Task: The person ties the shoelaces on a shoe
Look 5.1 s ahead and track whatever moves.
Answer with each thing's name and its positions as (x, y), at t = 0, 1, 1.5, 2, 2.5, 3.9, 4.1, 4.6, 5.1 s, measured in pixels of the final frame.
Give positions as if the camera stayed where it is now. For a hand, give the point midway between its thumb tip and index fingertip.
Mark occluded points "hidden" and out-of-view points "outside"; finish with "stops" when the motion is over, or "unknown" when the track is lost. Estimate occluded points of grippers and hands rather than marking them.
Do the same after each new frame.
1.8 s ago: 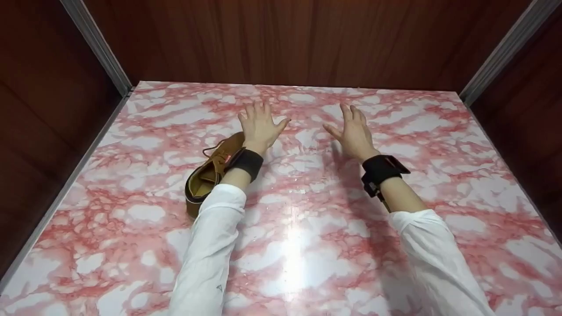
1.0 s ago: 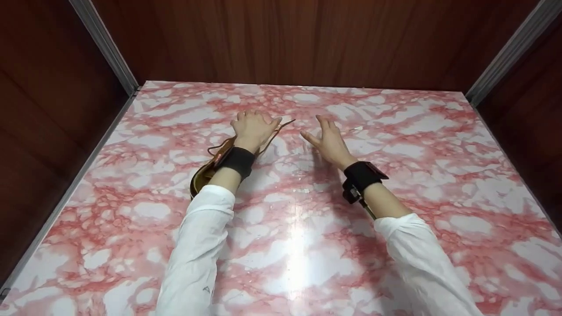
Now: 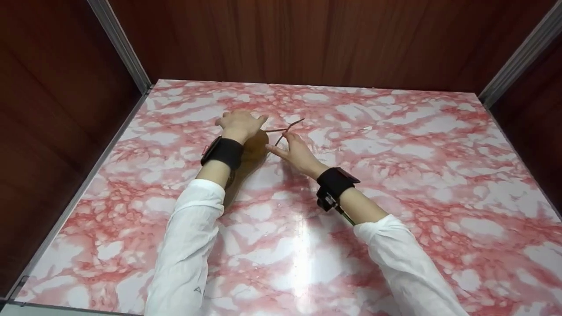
brown shoe: (243, 162) (233, 169) (235, 169) (234, 169) (244, 170) (277, 171) (283, 172) (295, 172) (301, 173)
left hand: (263, 115) (244, 134) (248, 139) (250, 138) (260, 140) (289, 143) (295, 146) (304, 151) (310, 151)
right hand: (281, 137) (252, 153) (253, 151) (254, 151) (255, 153) (290, 151) (299, 150) (310, 150) (319, 151)

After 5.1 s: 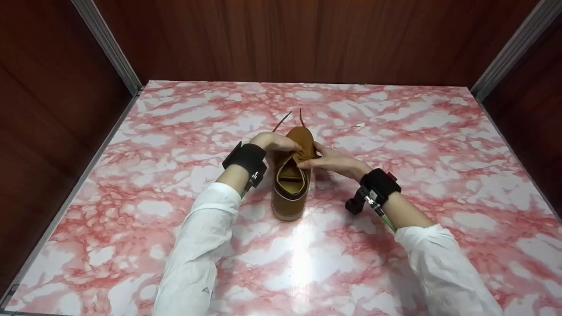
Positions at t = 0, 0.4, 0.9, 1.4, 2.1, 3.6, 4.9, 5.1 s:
brown shoe: (292, 172) (292, 172) (293, 172) (292, 171) (309, 170) (327, 166) stops
brown shoelace: (300, 153) (300, 153) (300, 153) (300, 153) (300, 153) (300, 153) (300, 153) (320, 142)
left hand: (302, 149) (293, 143) (291, 151) (288, 155) (305, 155) (323, 152) (321, 153) (323, 148)
right hand: (311, 149) (319, 147) (311, 157) (308, 160) (324, 159) (343, 155) (357, 157) (357, 159)

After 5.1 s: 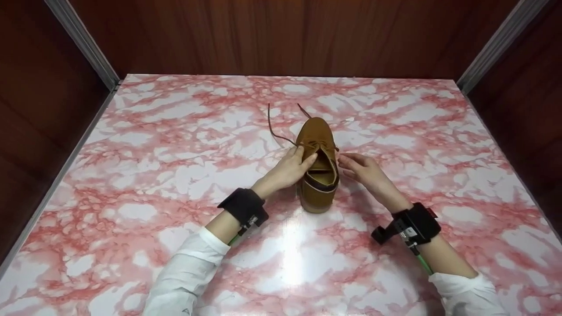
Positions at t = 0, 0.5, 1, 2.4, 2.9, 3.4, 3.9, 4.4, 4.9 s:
brown shoelace: (311, 144) (311, 128) (313, 131) (319, 132) (322, 132) (323, 133) (323, 132) (323, 130) (318, 126)
left hand: (312, 145) (317, 126) (320, 125) (317, 126) (320, 130) (320, 131) (323, 130) (328, 130) (329, 133)
right hand: (347, 155) (350, 157) (343, 155) (351, 130) (355, 127) (347, 122) (341, 117) (329, 113) (314, 110)

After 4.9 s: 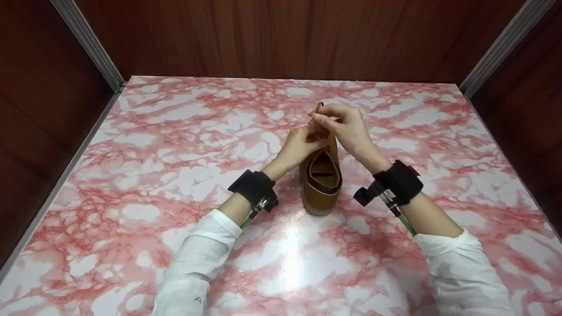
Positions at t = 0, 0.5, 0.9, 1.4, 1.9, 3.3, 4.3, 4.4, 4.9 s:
brown shoelace: (325, 128) (313, 125) (306, 129) (316, 133) (320, 134) (324, 131) stops
right hand: (319, 113) (304, 113) (301, 116) (317, 107) (329, 120) (343, 106) (378, 99) stops

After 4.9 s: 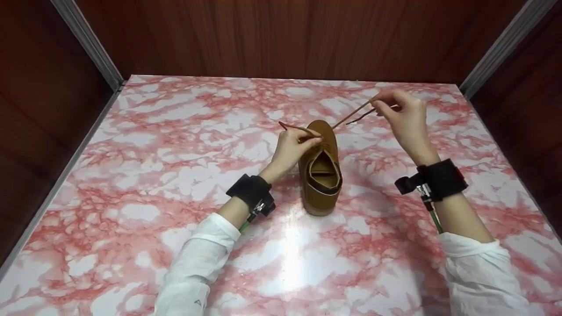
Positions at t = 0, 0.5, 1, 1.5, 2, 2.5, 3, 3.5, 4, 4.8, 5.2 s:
brown shoelace: (328, 133) (328, 133) (327, 134) (328, 134) (327, 135) (328, 136) (326, 141) (324, 145) stops
right hand: (378, 99) (376, 103) (372, 110) (365, 119) (358, 123) (352, 129) (345, 138) (337, 144) (331, 145) (348, 131) (338, 131)

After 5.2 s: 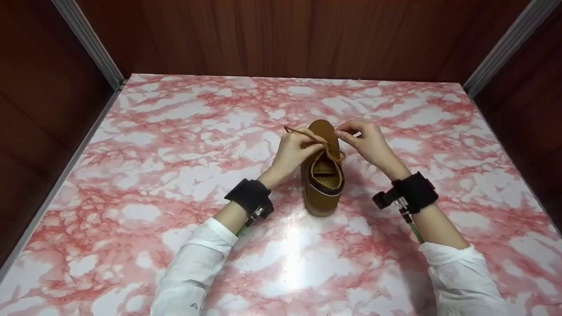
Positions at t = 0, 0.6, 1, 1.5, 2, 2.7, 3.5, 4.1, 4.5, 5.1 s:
right hand: (341, 131) (327, 139) (330, 142) (330, 141) (331, 128) (333, 137) (339, 142) (348, 135) (346, 139) (361, 134)

